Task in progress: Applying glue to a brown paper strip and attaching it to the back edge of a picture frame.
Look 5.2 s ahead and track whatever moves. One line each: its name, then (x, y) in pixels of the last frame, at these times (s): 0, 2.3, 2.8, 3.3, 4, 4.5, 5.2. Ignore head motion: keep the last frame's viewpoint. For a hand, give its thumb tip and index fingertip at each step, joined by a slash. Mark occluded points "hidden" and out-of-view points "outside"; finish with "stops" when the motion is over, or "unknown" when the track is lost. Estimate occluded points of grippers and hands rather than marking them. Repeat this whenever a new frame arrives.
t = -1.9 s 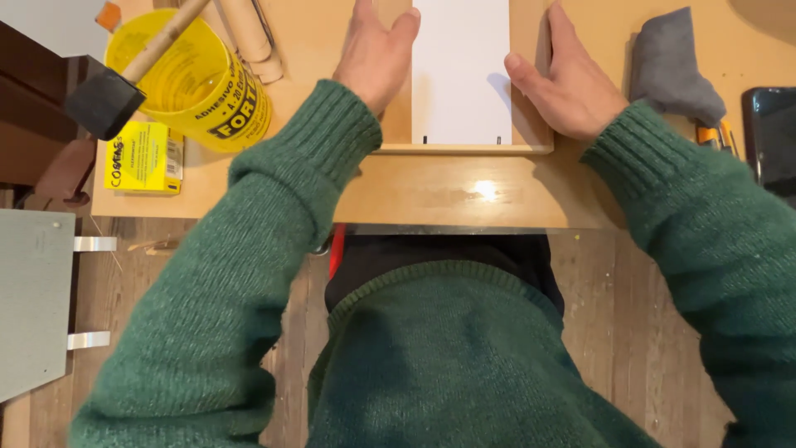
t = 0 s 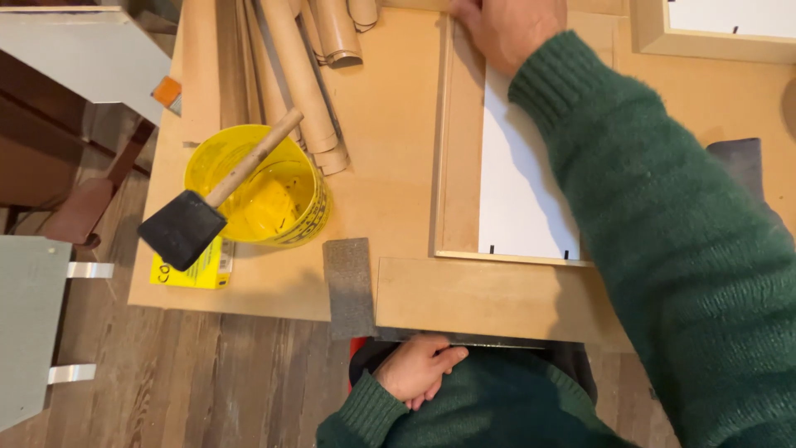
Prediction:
curled brown paper strip: (333, 25) (333, 25) (333, 25) (333, 25) (333, 25) (403, 119) (550, 319)
left hand: (462, 353)/(445, 377) (466, 344)/(452, 366) (467, 342)/(452, 366) (469, 346)/(454, 369) (458, 347)/(442, 372) (453, 336)/(441, 360) (462, 395)/(455, 374)

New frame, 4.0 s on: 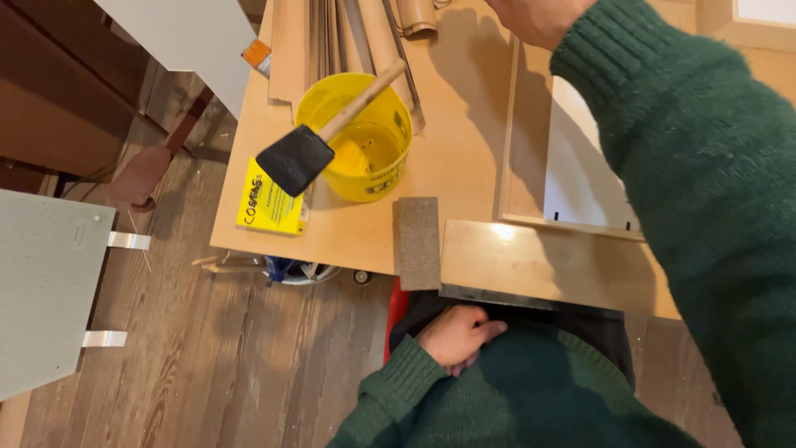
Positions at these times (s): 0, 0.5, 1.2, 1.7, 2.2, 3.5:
curled brown paper strip: (417, 12) (476, 90) (636, 296) (626, 371) (627, 335) (634, 324)
left hand: (501, 324)/(482, 348) (498, 313)/(482, 336) (515, 364)/(506, 344) (539, 351)/(530, 349) (523, 300)/(505, 306) (555, 334)/(545, 302)

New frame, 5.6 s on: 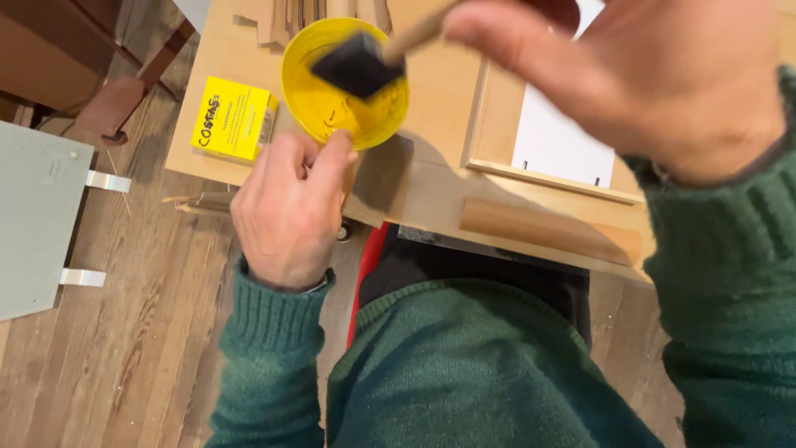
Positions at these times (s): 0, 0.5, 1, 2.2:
black foam brush with wooden handle: (400, 45) (363, 88) (611, 159) (598, 241)
yellow plastic tub: (345, 83) (329, 70) stops
left hand: (345, 155)/(341, 138) (341, 147)/(338, 122) (403, 200)/(384, 151) (473, 247)/(490, 223)
right hand: (466, 53)/(487, 23) (345, 86)/(369, 51) (625, 175)/(648, 141) (598, 240)/(605, 243)

